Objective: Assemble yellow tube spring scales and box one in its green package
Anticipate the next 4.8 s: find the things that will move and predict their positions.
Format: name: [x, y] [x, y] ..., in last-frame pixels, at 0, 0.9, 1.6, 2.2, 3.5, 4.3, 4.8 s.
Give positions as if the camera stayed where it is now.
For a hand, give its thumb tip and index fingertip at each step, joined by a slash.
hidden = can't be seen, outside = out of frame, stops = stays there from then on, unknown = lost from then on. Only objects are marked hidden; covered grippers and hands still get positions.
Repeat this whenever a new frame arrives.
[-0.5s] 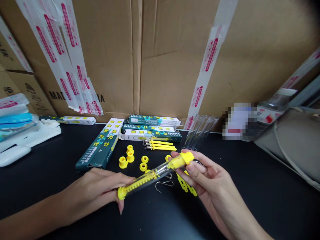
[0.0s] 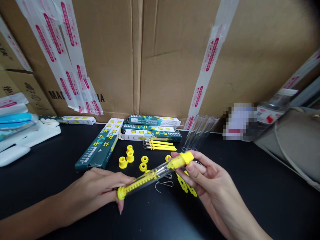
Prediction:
yellow and clear tube spring scale: [155, 175] [155, 175] [157, 167] [153, 171] [157, 176] stops
left hand: [127, 194]/[140, 182] [126, 196]/[140, 182] [125, 187]/[135, 168] [123, 183]/[132, 177] [122, 197]/[141, 189] [123, 204]/[141, 185] [125, 200]/[140, 181]
right hand: [185, 160]/[183, 154] [184, 160]/[182, 152] [189, 154]/[181, 141] [184, 157]/[178, 147] [187, 155]/[181, 143] [188, 153]/[181, 142] [184, 153]/[180, 144]

